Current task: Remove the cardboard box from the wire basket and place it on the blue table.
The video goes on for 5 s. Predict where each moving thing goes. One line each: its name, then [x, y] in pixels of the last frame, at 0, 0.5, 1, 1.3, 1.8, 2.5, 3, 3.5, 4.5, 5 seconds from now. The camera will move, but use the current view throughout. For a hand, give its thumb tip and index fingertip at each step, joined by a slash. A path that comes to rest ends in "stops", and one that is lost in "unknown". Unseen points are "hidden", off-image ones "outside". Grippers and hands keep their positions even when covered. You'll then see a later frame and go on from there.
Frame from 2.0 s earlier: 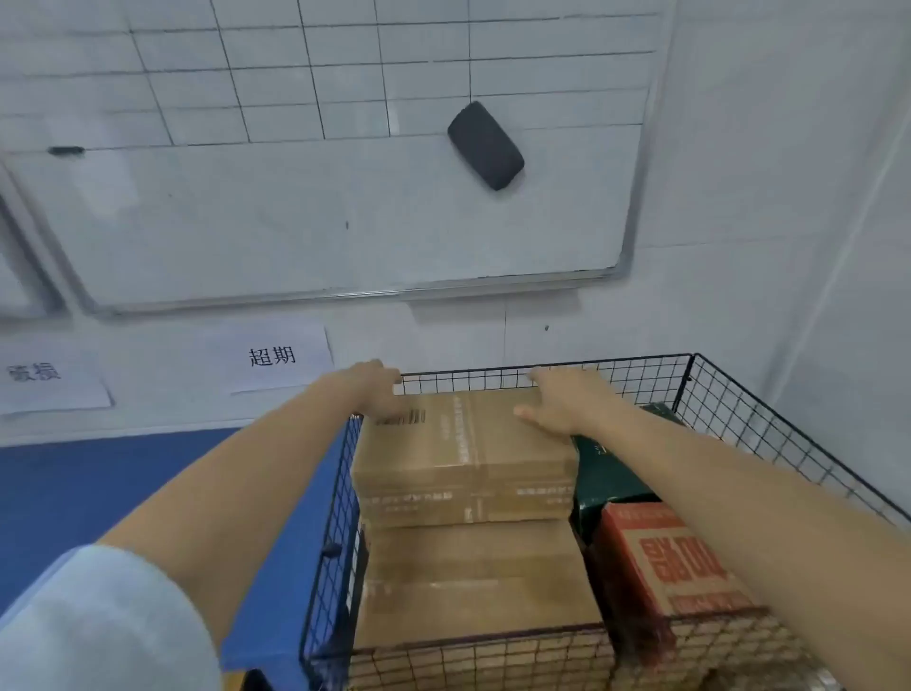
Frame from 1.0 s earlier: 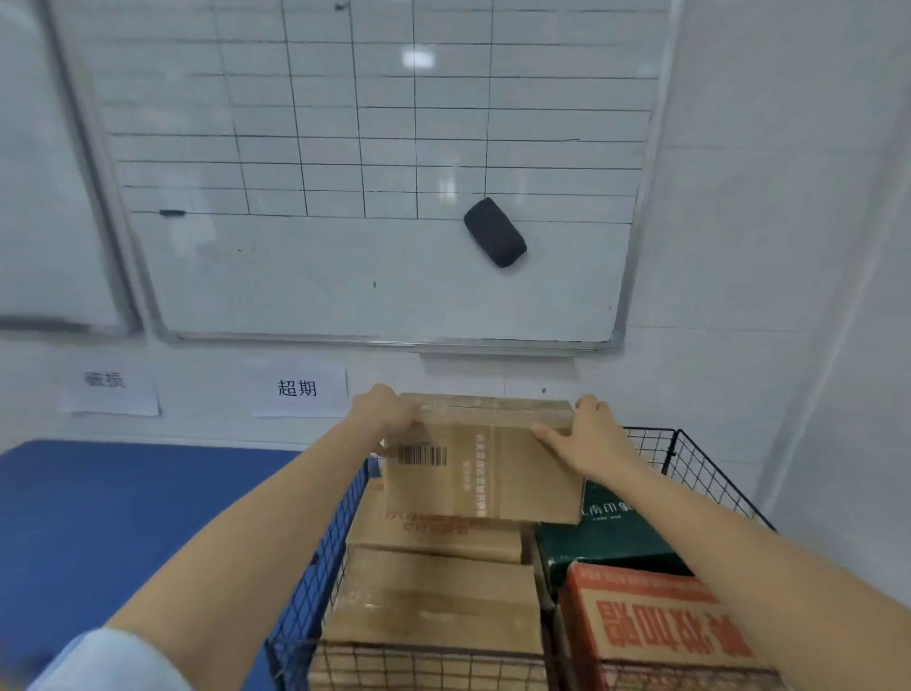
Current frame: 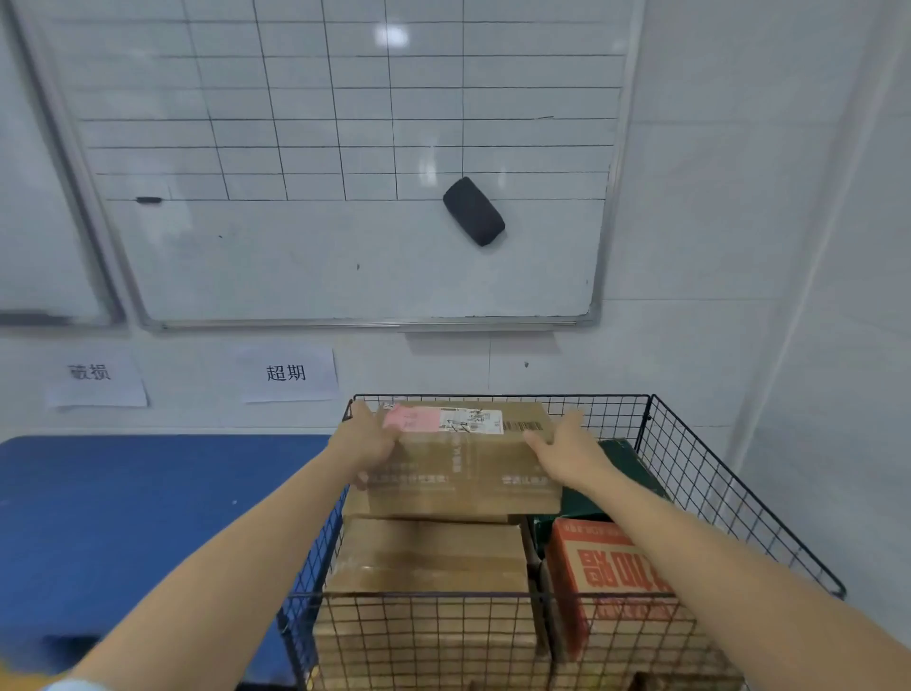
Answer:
brown taped box with barcode: [458, 459] [458, 479] [454, 474] [478, 437] [402, 374] [156, 419] [78, 434] outside [15, 428] [13, 428]
left hand: [397, 424]/[367, 419] [385, 464]/[376, 435] [412, 459]/[375, 454] [394, 414]/[385, 412] [305, 352]/[297, 351] [47, 398]/[61, 404] outside outside outside outside
right hand: [522, 432]/[559, 414] [510, 490]/[522, 427] [498, 484]/[527, 425] [516, 459]/[548, 394] [470, 435]/[505, 340] [184, 414]/[241, 341] [106, 436]/[146, 379] outside/[62, 403] [25, 436]/[58, 413] [33, 436]/[68, 408]

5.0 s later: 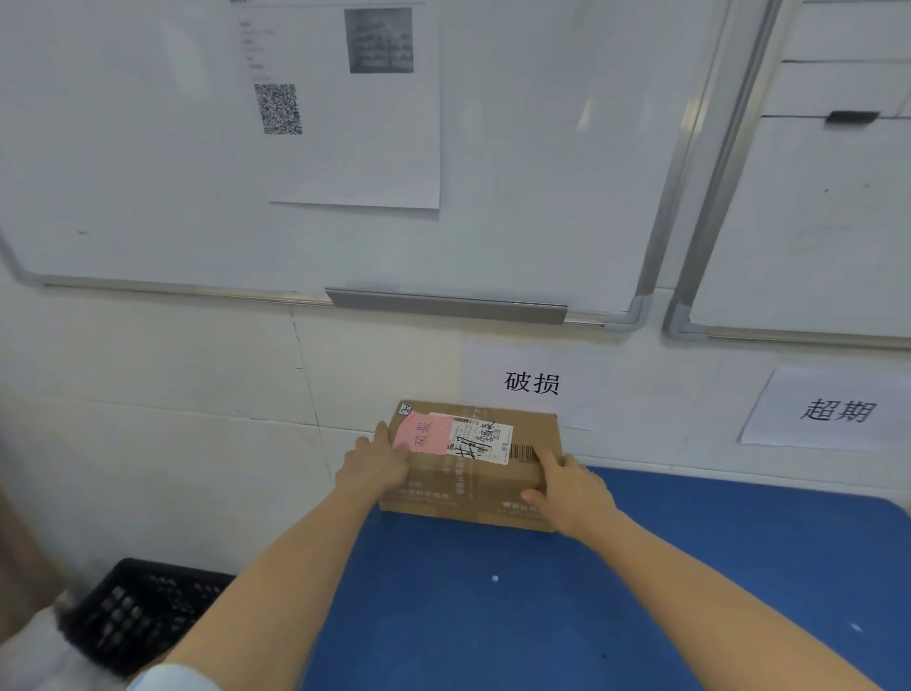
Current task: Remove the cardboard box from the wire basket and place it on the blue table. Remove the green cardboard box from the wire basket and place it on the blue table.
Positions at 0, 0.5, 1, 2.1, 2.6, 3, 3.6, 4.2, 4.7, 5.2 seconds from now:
left hand: [402, 441]/[378, 420] [467, 457]/[436, 409] [808, 521]/[730, 456] outside outside outside outside outside outside outside
right hand: [524, 486]/[535, 440] [616, 492]/[620, 427] outside outside outside outside outside outside outside outside

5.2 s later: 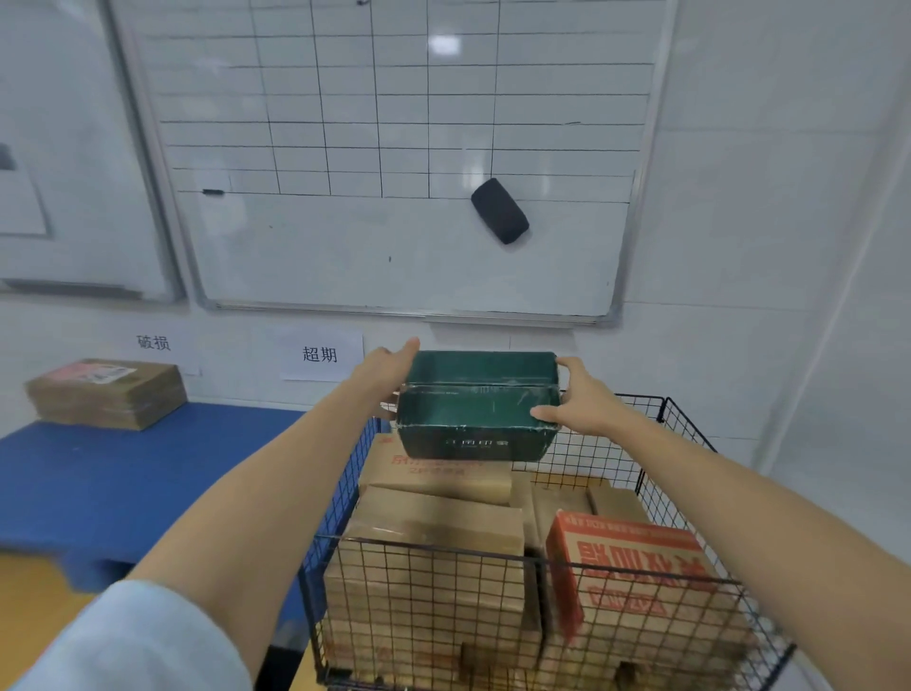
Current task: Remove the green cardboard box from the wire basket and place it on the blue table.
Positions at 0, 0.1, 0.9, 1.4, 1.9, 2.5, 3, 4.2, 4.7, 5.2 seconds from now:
green cardboard box: [478, 405] [479, 403] [475, 451] [477, 431] [480, 383] [357, 342] [249, 364] [259, 426] [249, 416] [253, 414]
left hand: [415, 338]/[401, 364] [419, 347]/[407, 371] [419, 445]/[405, 433] [421, 419]/[404, 405] [412, 368]/[396, 345] [286, 334]/[271, 310] [200, 352]/[201, 334] [243, 403]/[250, 393] [242, 404]/[243, 385] [249, 401]/[251, 383]
right hand: [532, 413]/[556, 362] [532, 434]/[551, 374] [514, 450]/[518, 433] [510, 467]/[512, 427] [535, 460]/[550, 377] [405, 384]/[434, 331] [247, 380]/[303, 343] [231, 430]/[282, 401] [216, 436]/[272, 397] [221, 434]/[287, 392]

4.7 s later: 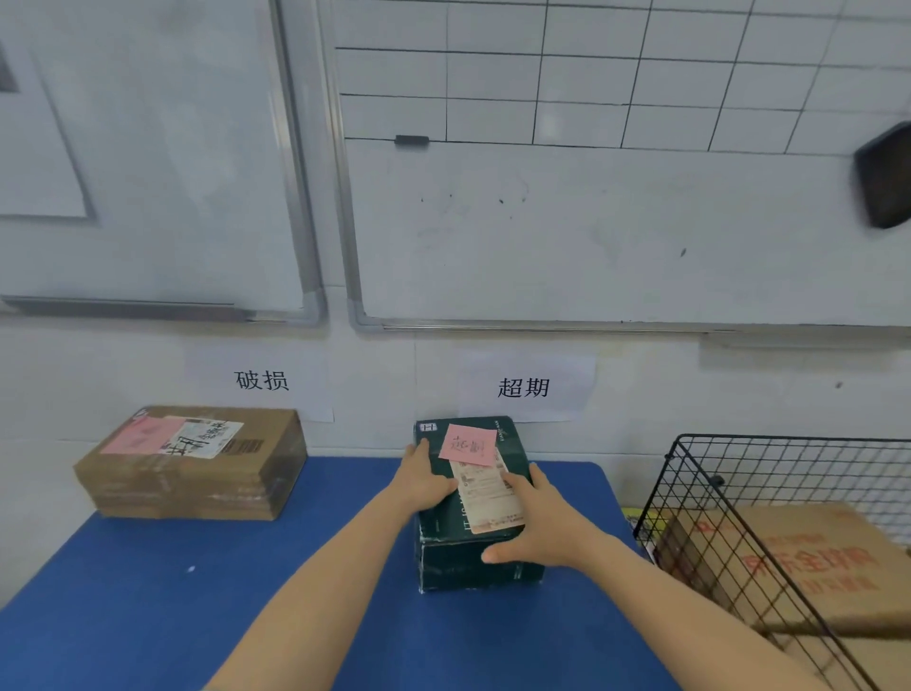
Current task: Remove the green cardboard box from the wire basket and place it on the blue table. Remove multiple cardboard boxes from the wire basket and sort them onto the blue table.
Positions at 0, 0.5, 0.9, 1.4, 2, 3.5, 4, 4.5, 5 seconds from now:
brown box with red lettering: [790, 564] [790, 564] [790, 564] [790, 564] [790, 564] [819, 574] outside outside outside
left hand: [459, 484]/[425, 442] [450, 470]/[425, 433] [462, 436]/[437, 386] [636, 422]/[581, 362] outside/[882, 468] [823, 568]/[739, 517] [894, 465]/[874, 478] outside/[819, 487] [858, 500]/[800, 476]
right hand: [477, 560]/[499, 467] [459, 543]/[509, 454] [497, 532]/[525, 435] [688, 492]/[698, 423] outside [885, 568]/[853, 518] outside outside outside

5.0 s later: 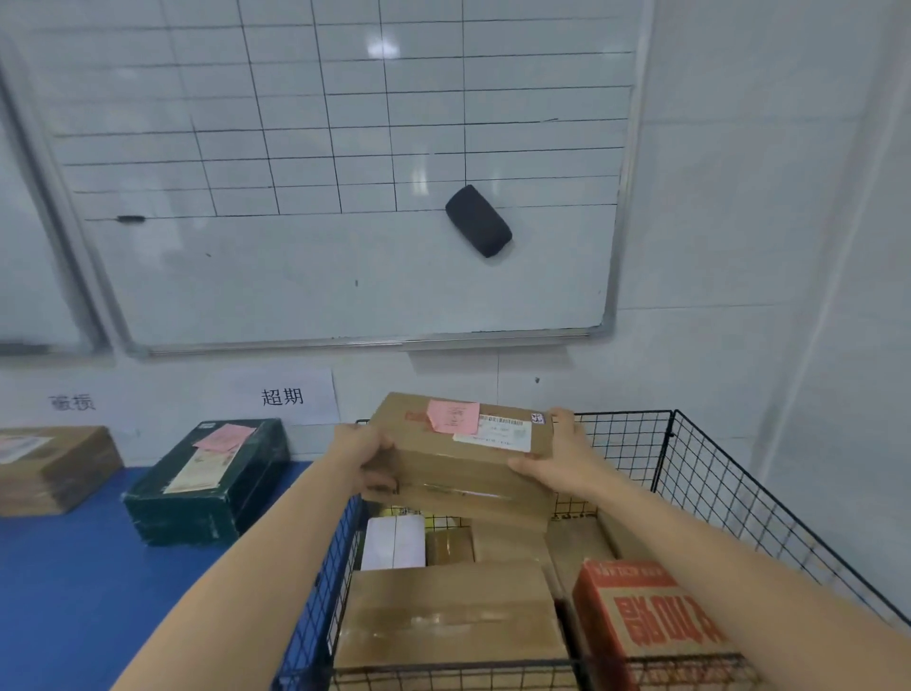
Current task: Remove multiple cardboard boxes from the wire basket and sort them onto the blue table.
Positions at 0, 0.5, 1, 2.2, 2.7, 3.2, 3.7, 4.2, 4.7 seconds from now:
brown box with red lettering: [460, 459] [454, 477] [460, 463] [415, 402] [284, 436] [227, 416] [263, 482] [262, 530] [269, 513]
left hand: [392, 447]/[378, 437] [381, 441]/[365, 431] [387, 414]/[378, 400] [393, 419]/[374, 381] [258, 458]/[230, 419] [205, 425]/[203, 394] [238, 485]/[246, 458] [257, 535]/[262, 505] [281, 536]/[270, 496]
right hand: [504, 458]/[540, 411] [494, 473]/[544, 418] [501, 474]/[519, 436] [459, 509]/[516, 400] [377, 557]/[423, 420] [182, 492]/[257, 384] [218, 535]/[292, 440] [235, 565]/[292, 485] [252, 563]/[298, 477]

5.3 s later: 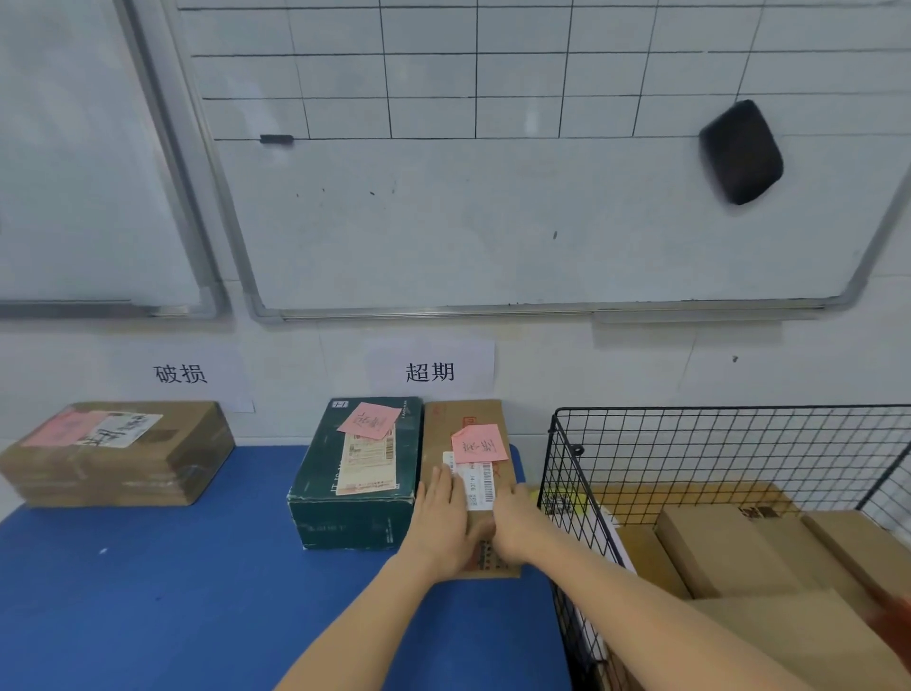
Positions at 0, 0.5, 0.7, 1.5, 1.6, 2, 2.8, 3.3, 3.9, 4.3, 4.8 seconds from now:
flat brown box with torn label: [790, 641] [790, 641] [790, 641] [790, 641] [790, 641] [804, 689] [845, 538] [803, 526] [849, 528] [843, 534] [844, 474]
left hand: [487, 510]/[453, 461] [492, 441]/[474, 412] [549, 409]/[523, 386] [705, 573]/[626, 542] [707, 616]/[621, 581] [716, 624]/[647, 590] [721, 457]/[640, 479] [662, 505]/[641, 484] [684, 472]/[672, 459] [702, 448]/[633, 423] [820, 502]/[706, 435]
right hand: [498, 536]/[508, 474] [508, 476]/[510, 414] [571, 443]/[591, 377] [803, 571]/[772, 496] [810, 604]/[775, 519] [820, 636]/[807, 594] [860, 491]/[877, 482] [860, 554]/[858, 511] [887, 490]/[894, 455] [870, 514]/[863, 504] [848, 488]/[839, 490]

